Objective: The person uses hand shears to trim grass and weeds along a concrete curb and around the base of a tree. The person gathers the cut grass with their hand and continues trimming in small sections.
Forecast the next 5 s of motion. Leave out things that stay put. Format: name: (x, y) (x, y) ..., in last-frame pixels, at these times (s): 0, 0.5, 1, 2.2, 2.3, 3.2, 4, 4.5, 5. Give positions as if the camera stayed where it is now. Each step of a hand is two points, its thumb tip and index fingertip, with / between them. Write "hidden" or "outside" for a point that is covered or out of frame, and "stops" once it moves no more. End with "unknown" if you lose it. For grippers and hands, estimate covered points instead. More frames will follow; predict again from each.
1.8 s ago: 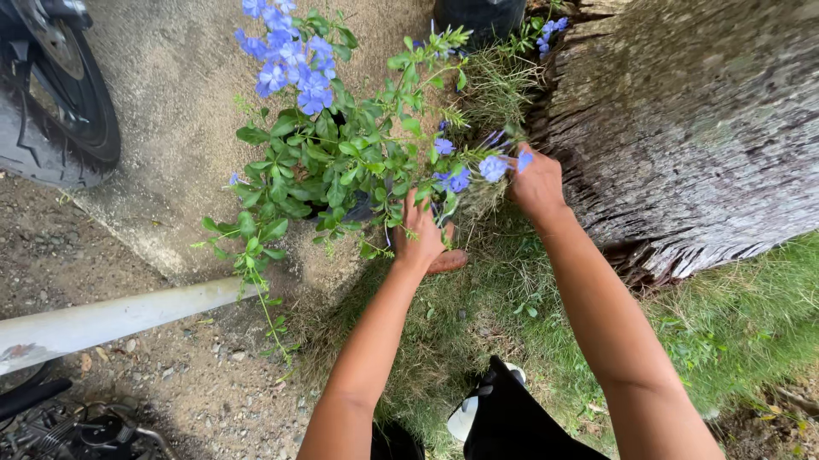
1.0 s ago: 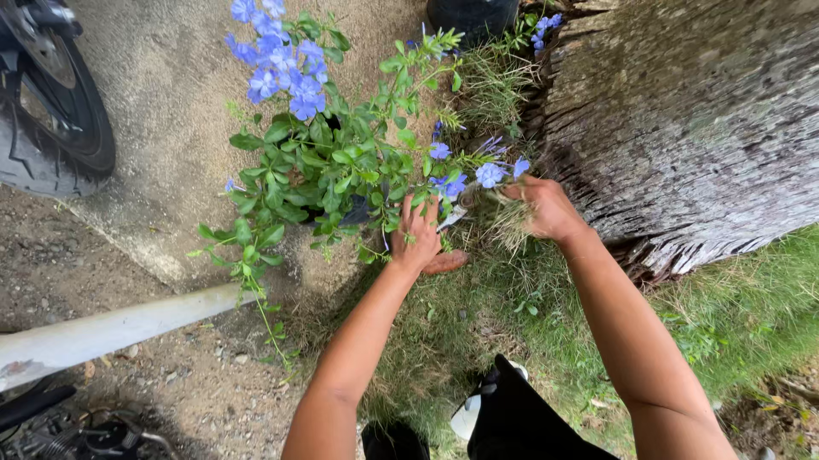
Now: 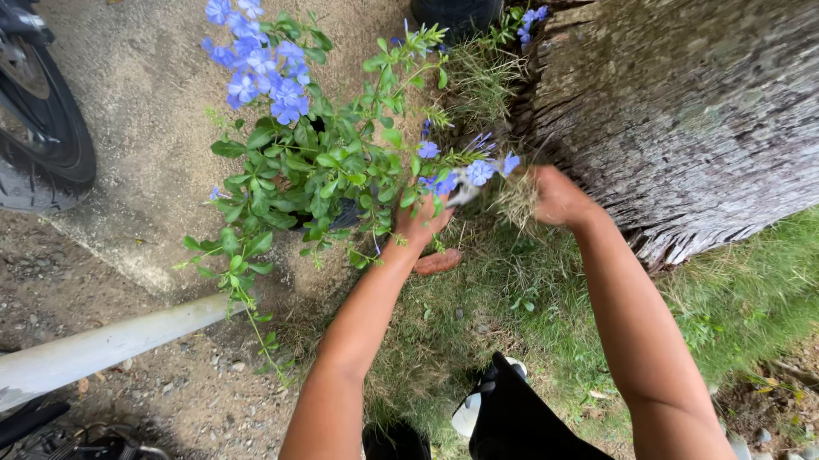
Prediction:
silver hand shears: (458, 194) (443, 233) (464, 208) (468, 190) (463, 198) (435, 221) (473, 208) (440, 218) (477, 216)
bunch of cut grass: (516, 199) (530, 151) (530, 159) (510, 186) (514, 184) (521, 186) (548, 184) (488, 228) (531, 205)
left hand: (454, 210)/(441, 190) (463, 237)/(456, 237) (482, 206)/(477, 207) (463, 208)/(460, 187) (457, 202)/(459, 175) (443, 246)/(421, 205) (474, 223)/(472, 193) (434, 245)/(429, 208) (476, 233)/(473, 211)
right hand: (534, 204)/(520, 185) (519, 166)/(532, 150) (530, 174)/(530, 150) (536, 200)/(526, 173) (536, 192)/(531, 163) (544, 202)/(524, 177) (549, 186)/(541, 186) (522, 217)/(503, 198) (552, 206)/(546, 180)

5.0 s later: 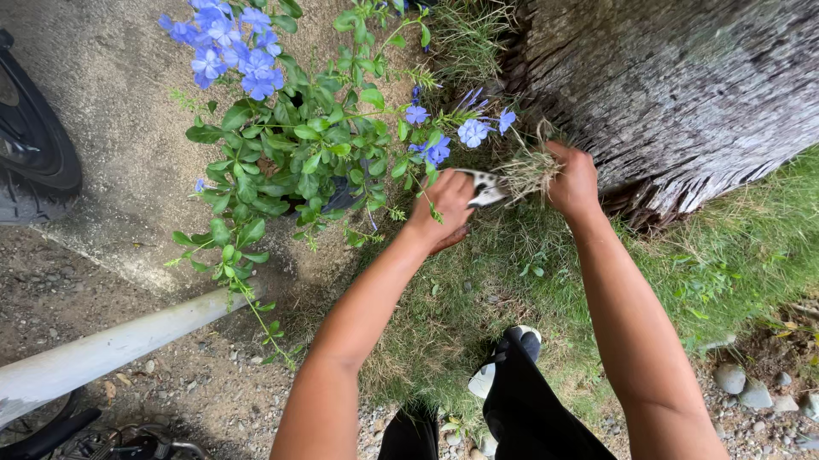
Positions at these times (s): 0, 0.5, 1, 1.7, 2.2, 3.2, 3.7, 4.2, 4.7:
silver hand shears: (473, 188) (480, 177) (455, 214) (466, 194) (461, 194) (479, 178) (477, 197) (484, 208) (487, 201)
bunch of cut grass: (529, 170) (545, 144) (520, 203) (576, 166) (559, 161) (524, 182) (606, 192) (543, 203) (582, 189)
left hand: (474, 205)/(469, 183) (480, 196)/(477, 171) (460, 234)/(437, 189) (461, 222)/(457, 181) (454, 224)/(447, 183) (476, 212)/(471, 165) (472, 220)/(475, 188) (481, 242)/(475, 197) (473, 231)/(475, 188)
right hand: (551, 169)/(541, 142) (565, 144)/(552, 121) (560, 204)/(535, 179) (592, 171)/(584, 160) (577, 168)/(571, 143) (564, 194)/(575, 172) (598, 212)/(595, 193) (571, 224)/(570, 194) (597, 210)/(600, 194)

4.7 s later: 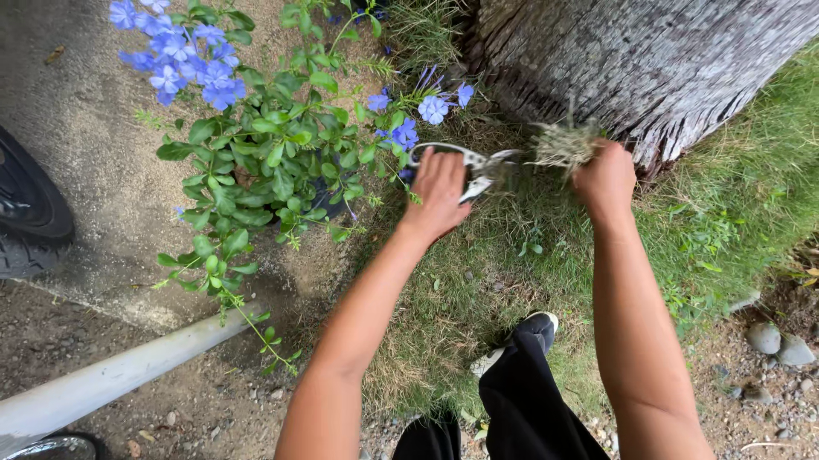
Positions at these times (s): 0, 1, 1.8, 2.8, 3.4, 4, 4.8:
silver hand shears: (468, 171) (440, 154) (479, 153) (463, 181) (496, 161) (498, 170) (521, 194)
bunch of cut grass: (562, 146) (491, 158) (562, 146) (556, 178) (547, 177) (542, 171) (585, 190)
left hand: (460, 203)/(454, 159) (439, 195)/(428, 139) (449, 170)/(466, 146) (446, 208)/(452, 169) (486, 181)/(492, 162) (475, 200)/(491, 168) (503, 227)/(521, 183)
right hand: (580, 163)/(581, 147) (532, 168)/(519, 138) (593, 165)/(591, 155) (532, 197)/(537, 183) (545, 199)/(546, 192) (556, 198)/(555, 169) (597, 220)/(595, 214)

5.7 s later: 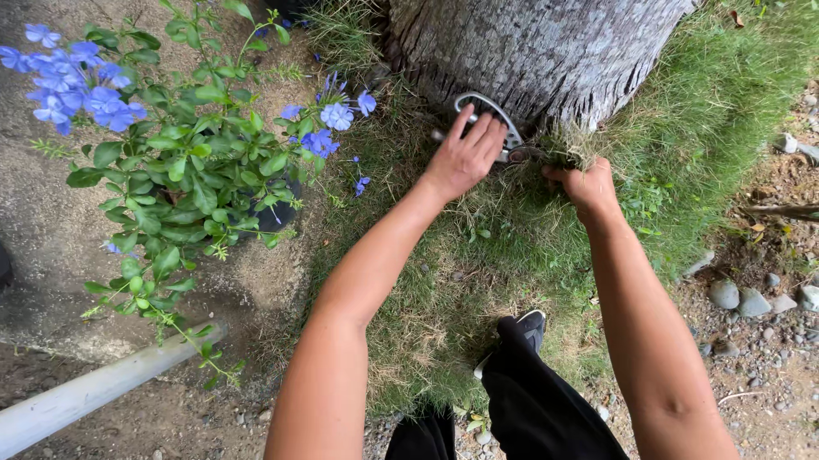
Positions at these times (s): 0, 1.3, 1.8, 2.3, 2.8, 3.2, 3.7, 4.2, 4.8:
silver hand shears: (496, 130) (490, 155) (459, 191) (426, 191) (453, 183) (463, 189) (399, 224) (444, 199) (425, 243)
bunch of cut grass: (567, 147) (556, 164) (584, 163) (513, 197) (532, 178) (531, 178) (465, 176) (522, 147) (551, 153)
reddish-brown dry leaf: (373, 223) (373, 223) (373, 223) (373, 223) (373, 223) (373, 223) (392, 258) (463, 293) (463, 293)
left hand: (493, 144)/(502, 128) (474, 172)/(484, 147) (448, 198)/(454, 184) (428, 214)/(413, 174) (450, 207)/(446, 181) (457, 212)/(454, 189) (404, 236)/(398, 228) (447, 188)/(454, 199) (427, 245)/(432, 244)
right hand: (546, 172)/(550, 155) (550, 187)/(544, 177) (565, 180)/(565, 168) (528, 176)/(516, 171) (518, 176)/(517, 170) (542, 167)/(527, 171) (482, 187)/(486, 168) (481, 167)/(492, 166) (514, 165)/(525, 159)

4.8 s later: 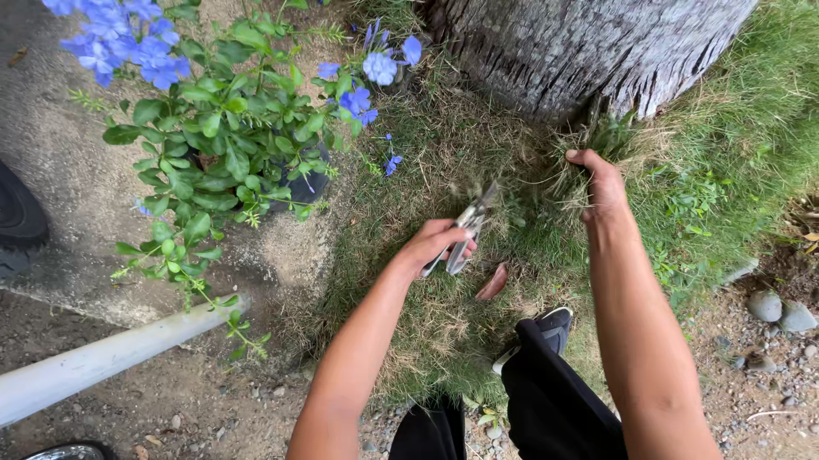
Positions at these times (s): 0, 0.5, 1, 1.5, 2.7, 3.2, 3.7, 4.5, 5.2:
silver hand shears: (465, 231) (487, 226) (508, 208) (461, 233) (476, 258) (567, 272) (576, 280) (539, 221) (535, 227)
bunch of cut grass: (612, 149) (580, 142) (578, 144) (535, 157) (581, 243) (651, 198) (648, 208) (623, 226) (635, 229)
left hand: (468, 234)/(471, 234) (489, 229)/(496, 229) (515, 218)/(512, 213) (461, 244)/(473, 234) (476, 261)/(487, 256) (569, 289)/(575, 272) (591, 291)/(582, 282) (519, 238)/(527, 213) (519, 224)/(526, 214)
right hand: (571, 159)/(581, 154) (547, 172)/(546, 166) (545, 176)/(544, 176) (526, 167)/(550, 130) (595, 235)/(592, 230) (611, 218)/(614, 208) (605, 223)/(606, 210) (628, 206)/(621, 208) (601, 215)/(610, 214)

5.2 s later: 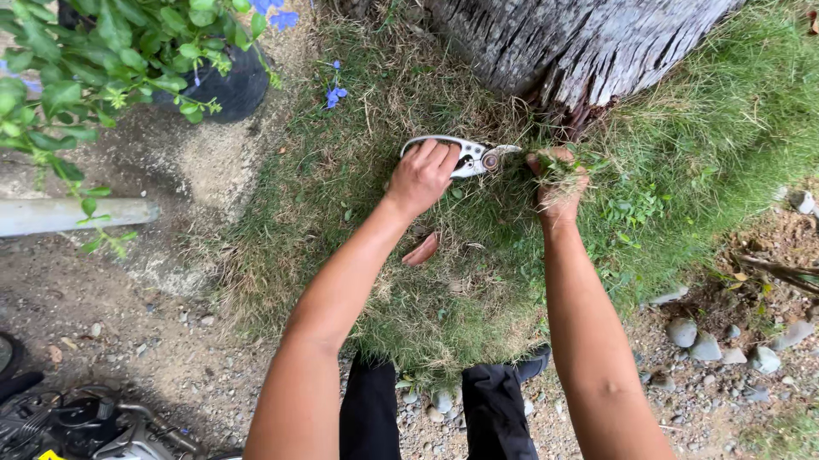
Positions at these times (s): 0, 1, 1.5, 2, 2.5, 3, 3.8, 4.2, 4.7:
silver hand shears: (463, 157) (518, 194) (508, 219) (528, 204) (528, 214) (533, 203) (495, 277) (446, 225) (485, 138)
bunch of cut grass: (561, 175) (594, 148) (582, 158) (631, 192) (604, 172) (613, 178) (588, 260) (512, 200) (551, 160)
left hand: (449, 153)/(455, 142) (526, 206)/(530, 199) (521, 230)/(516, 231) (532, 220)/(528, 219) (535, 220)/(533, 223) (545, 208)/(543, 205) (509, 294)/(502, 287) (457, 263)/(438, 218) (468, 146)/(479, 126)
right hand: (531, 158)/(540, 158) (585, 160)/(586, 139) (572, 159)/(581, 150) (592, 166)/(584, 165) (571, 164)/(589, 157) (582, 164)/(587, 161) (569, 249)/(554, 243) (543, 206)/(546, 173) (550, 156)/(547, 150)

